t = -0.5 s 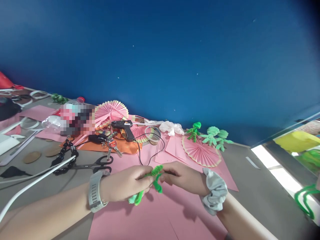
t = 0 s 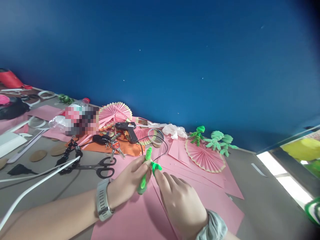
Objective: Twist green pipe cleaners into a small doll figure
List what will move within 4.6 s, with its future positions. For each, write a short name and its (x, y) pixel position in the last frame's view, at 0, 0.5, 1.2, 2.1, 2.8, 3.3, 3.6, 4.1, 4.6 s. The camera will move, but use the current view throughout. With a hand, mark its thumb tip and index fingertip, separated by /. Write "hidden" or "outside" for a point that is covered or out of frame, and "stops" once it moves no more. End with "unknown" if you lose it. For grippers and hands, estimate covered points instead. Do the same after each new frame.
green pipe cleaner doll: (147, 170) (152, 188) (143, 168) (150, 179) (147, 174) (149, 179) (148, 176) (147, 185) (156, 179)
left hand: (151, 160)/(148, 174) (161, 181)/(161, 191) (152, 157)/(155, 167) (157, 169)/(153, 178) (157, 163)/(157, 170) (160, 168)/(158, 180) (160, 167)/(155, 176) (158, 180)/(151, 186) unknown
right hand: (164, 185)/(154, 174) (159, 178)/(160, 188) (160, 183)/(148, 171) (160, 181)/(155, 183) (160, 184)/(150, 180) (161, 166)/(162, 172) (163, 163)/(165, 170) (159, 177)/(158, 182) (170, 162)/(170, 165)

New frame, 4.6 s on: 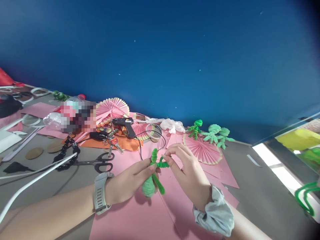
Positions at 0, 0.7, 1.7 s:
green pipe cleaner doll: (153, 173) (149, 170) (156, 191)
right hand: (167, 156)/(167, 159) (159, 171)/(155, 171) (159, 175)/(162, 178)

